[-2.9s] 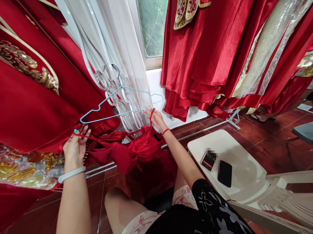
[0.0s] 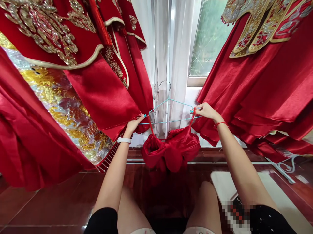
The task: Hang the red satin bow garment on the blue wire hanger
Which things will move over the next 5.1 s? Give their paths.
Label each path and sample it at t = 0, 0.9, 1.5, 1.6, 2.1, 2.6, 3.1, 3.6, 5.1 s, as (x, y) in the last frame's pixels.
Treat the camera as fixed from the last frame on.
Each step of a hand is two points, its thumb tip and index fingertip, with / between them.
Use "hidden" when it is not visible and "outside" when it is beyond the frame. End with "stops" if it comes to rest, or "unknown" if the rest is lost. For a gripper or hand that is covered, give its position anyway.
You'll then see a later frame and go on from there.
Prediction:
red satin bow garment: (171, 155) (169, 159) (169, 157) (170, 160) (169, 158) (169, 159) (168, 160) (165, 159) (167, 157)
left hand: (145, 116)/(143, 117) (113, 110)/(117, 114) (144, 122)/(144, 122) (139, 121)/(139, 124) (107, 119)/(110, 117) (141, 153)/(144, 146) (136, 131)/(135, 125) (133, 121)/(134, 115) (149, 118)/(150, 117)
right hand: (189, 113)/(193, 114) (194, 110)/(196, 114) (194, 109)/(197, 116) (193, 110)/(197, 117) (193, 109)/(195, 114) (192, 111)/(193, 116) (192, 111)/(194, 115) (193, 112)/(194, 116) (199, 132)/(200, 129)

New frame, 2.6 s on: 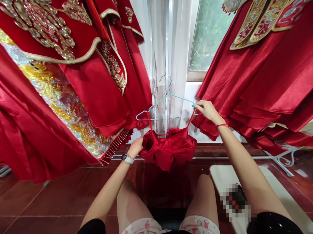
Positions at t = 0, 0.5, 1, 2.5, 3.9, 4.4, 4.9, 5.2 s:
red satin bow garment: (169, 153) (168, 154) (165, 153) (167, 151) (169, 145) stops
left hand: (141, 148)/(145, 141) (136, 126)/(135, 121) (133, 116)/(133, 110) (148, 113)/(149, 112) (147, 112)/(149, 113) stops
right hand: (191, 105)/(193, 111) (191, 106)/(193, 110) (192, 106)/(193, 110) (198, 127)/(199, 123) (203, 103)/(209, 91) (192, 108)/(187, 93) (192, 112)/(196, 103) (190, 113)/(194, 110)

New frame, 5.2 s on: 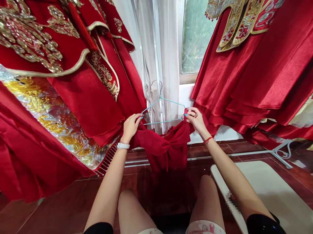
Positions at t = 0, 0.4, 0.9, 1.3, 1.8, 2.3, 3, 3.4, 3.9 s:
left hand: (141, 117)/(143, 115) (141, 117)/(143, 114) (132, 116)/(134, 112) (132, 134)/(130, 132) (130, 117)/(132, 116) (149, 111)/(150, 106) (136, 124)/(127, 118) (138, 116)/(139, 115) (139, 115)/(139, 113)
right hand: (185, 115)/(189, 111) (197, 113)/(199, 109) (199, 113)/(198, 109) (157, 99)/(162, 104) (159, 99)/(160, 101) (160, 100)/(161, 103) (155, 98)/(161, 105) (208, 108)/(205, 104) (200, 111)/(197, 112)

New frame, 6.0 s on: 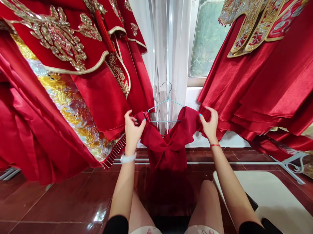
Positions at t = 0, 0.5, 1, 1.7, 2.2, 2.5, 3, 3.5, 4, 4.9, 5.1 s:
red satin bow garment: (168, 150) (168, 150) (168, 148) (168, 148) (170, 147) (169, 148) (169, 147) (167, 154) (171, 161) (166, 164) (165, 167)
blue wire hanger: (168, 110) (169, 110) (168, 110) (169, 109) (169, 109) (169, 109) (169, 109) (173, 108) (180, 109) (167, 113) (167, 113)
left hand: (141, 123)/(130, 112) (151, 113)/(149, 105) (144, 114)/(142, 119) (160, 134)/(162, 127) (165, 147)/(168, 137) (156, 125)/(145, 115) (142, 114)/(141, 111) (135, 134)/(138, 131) (161, 128)/(159, 125) (140, 117)/(139, 120) (135, 133)/(138, 131)
right hand: (200, 115)/(204, 109) (193, 113)/(192, 116) (202, 113)/(205, 119) (181, 117)/(187, 106) (181, 140)/(179, 133) (185, 118)/(195, 108) (195, 114)/(190, 111) (195, 134)/(191, 130) (188, 134)/(187, 123) (187, 132)/(184, 122) (189, 137)/(185, 127)

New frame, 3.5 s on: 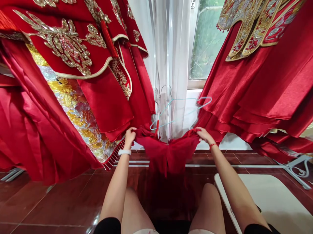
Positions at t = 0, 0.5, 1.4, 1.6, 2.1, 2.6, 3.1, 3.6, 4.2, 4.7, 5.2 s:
red satin bow garment: (167, 156) (171, 163) (166, 165) (166, 169) (167, 173) (168, 173) (168, 175) (166, 168) (168, 163) (169, 159) (169, 158)
blue wire hanger: (174, 110) (181, 111) (167, 115) (167, 115) (167, 115) (167, 115) (167, 115) (167, 115) (167, 115) (172, 116) (172, 116)
left hand: (136, 136)/(139, 133) (161, 130)/(160, 128) (142, 119)/(140, 122) (137, 135)/(139, 133) (141, 143)/(143, 139) (140, 143)/(143, 139) (139, 141)/(142, 138) (135, 143)/(137, 136) (137, 136)/(137, 131) (141, 124)/(141, 122) (151, 120)/(147, 121)
right hand: (195, 136)/(192, 132) (188, 136)/(188, 125) (187, 134)/(184, 125) (189, 139)/(186, 129) (197, 156)/(195, 154) (192, 153)/(197, 154) (199, 149)/(198, 151) (200, 137)/(201, 133) (196, 122)/(198, 121) (204, 119)/(205, 119) (202, 123)/(202, 122)

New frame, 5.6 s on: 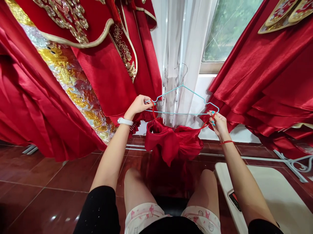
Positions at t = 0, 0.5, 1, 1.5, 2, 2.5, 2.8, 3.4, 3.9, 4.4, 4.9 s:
red satin bow garment: (173, 146) (177, 148) (180, 144) (180, 141) (175, 143) (176, 144) (178, 144) (174, 145) (173, 145) (173, 144) (173, 142)
left hand: (156, 106)/(154, 105) (158, 105)/(160, 100) (156, 104)/(160, 100) (155, 102)/(159, 100) (155, 102)/(159, 100) (150, 112)/(148, 103) (153, 141)/(155, 135) (145, 123)/(141, 119) (144, 117)/(138, 112) (142, 106)/(131, 101) (143, 105)/(130, 97)
right hand: (210, 113)/(210, 113) (211, 112)/(210, 112) (215, 103)/(215, 104) (214, 98)/(215, 100) (201, 102)/(204, 102) (201, 100)/(200, 101) (200, 100)/(199, 102) (204, 105)/(197, 102) (203, 102)/(199, 97) (205, 104)/(196, 93) (207, 102)/(198, 94)

